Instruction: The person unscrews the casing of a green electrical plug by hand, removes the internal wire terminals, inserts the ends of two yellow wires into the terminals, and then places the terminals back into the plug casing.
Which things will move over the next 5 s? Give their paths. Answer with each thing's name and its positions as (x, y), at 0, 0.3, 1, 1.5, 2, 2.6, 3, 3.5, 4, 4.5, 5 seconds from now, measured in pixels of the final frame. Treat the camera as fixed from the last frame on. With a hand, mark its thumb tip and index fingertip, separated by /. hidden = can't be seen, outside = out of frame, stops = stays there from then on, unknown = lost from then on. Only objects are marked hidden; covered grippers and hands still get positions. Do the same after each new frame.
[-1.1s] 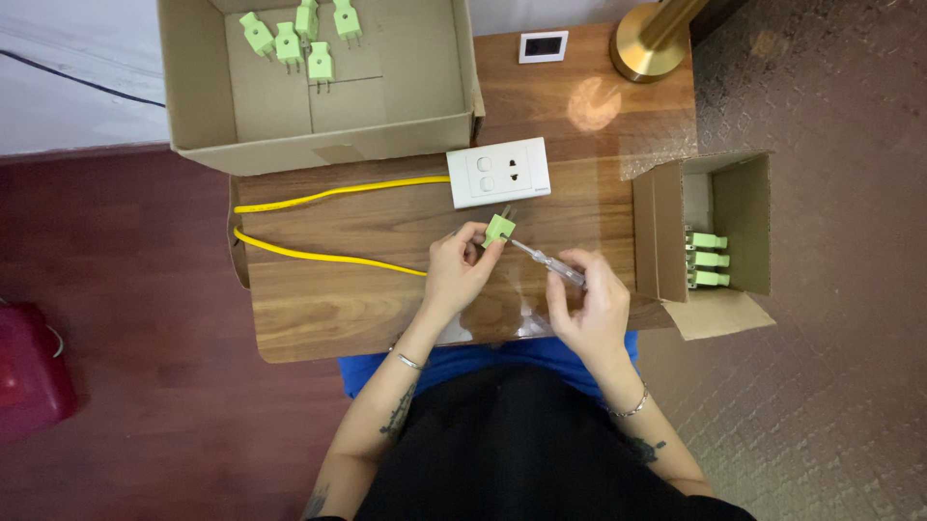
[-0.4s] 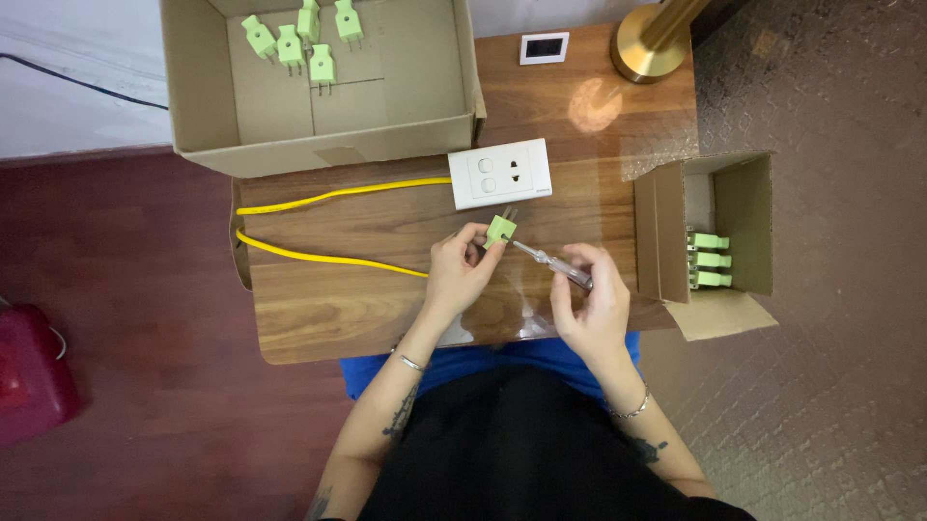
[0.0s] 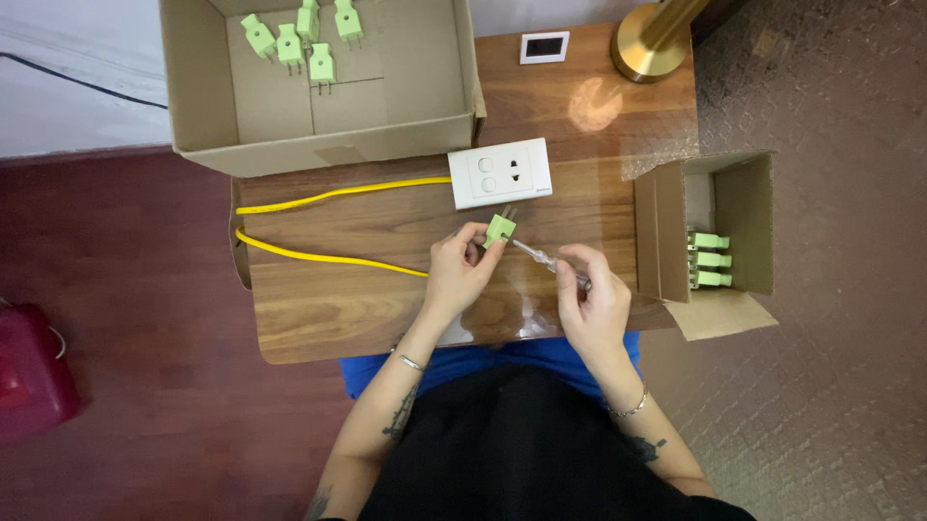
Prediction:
right hand: (562, 264)/(561, 253) (561, 270)/(568, 256) (561, 274)/(565, 252) (564, 262)/(565, 241) (564, 268)/(565, 249) (564, 277)/(570, 259) (566, 268)/(571, 245) (564, 272)/(570, 263) (563, 279)/(566, 266) (557, 276)/(570, 271) (550, 261)/(573, 272)

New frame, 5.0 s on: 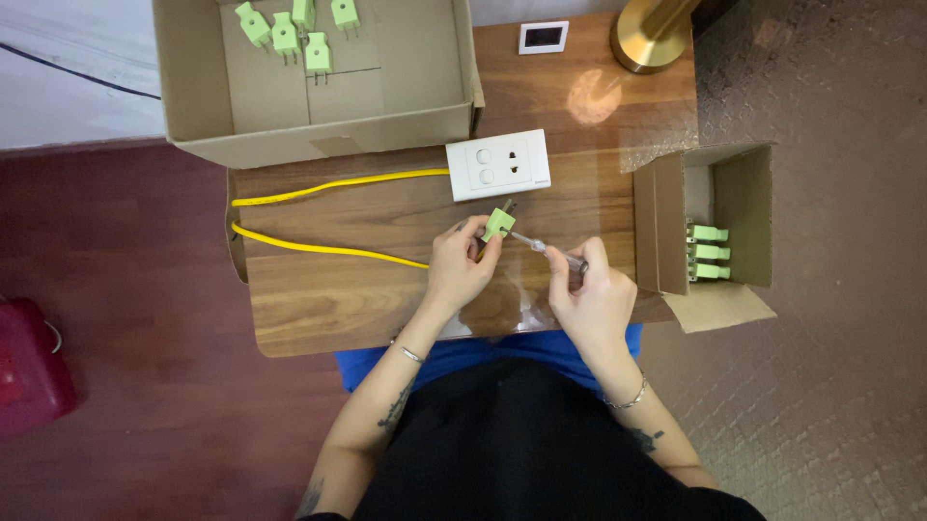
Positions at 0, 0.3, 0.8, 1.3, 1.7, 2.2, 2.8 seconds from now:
green electrical plug: (498, 223) (498, 223) (498, 222) (498, 223) (500, 225) (516, 221) (533, 191)
clear-handled screwdriver: (547, 250) (546, 249) (569, 246) (581, 181) (574, 176) stops
yellow cable: (326, 249) (325, 250) (326, 251) (324, 249) (326, 250) (336, 239) (366, 218)
left hand: (494, 240)/(495, 226) (494, 241)/(495, 225) (499, 238)/(495, 227) (497, 238)/(494, 229) (499, 241)/(494, 228) (513, 242)/(513, 220) (521, 251)/(532, 237)
right hand: (549, 253)/(572, 264) (545, 251)/(572, 263) (578, 242)/(581, 251) (583, 198)/(599, 205) (576, 206)/(586, 201) (528, 243)/(521, 226) (532, 196)/(532, 178)

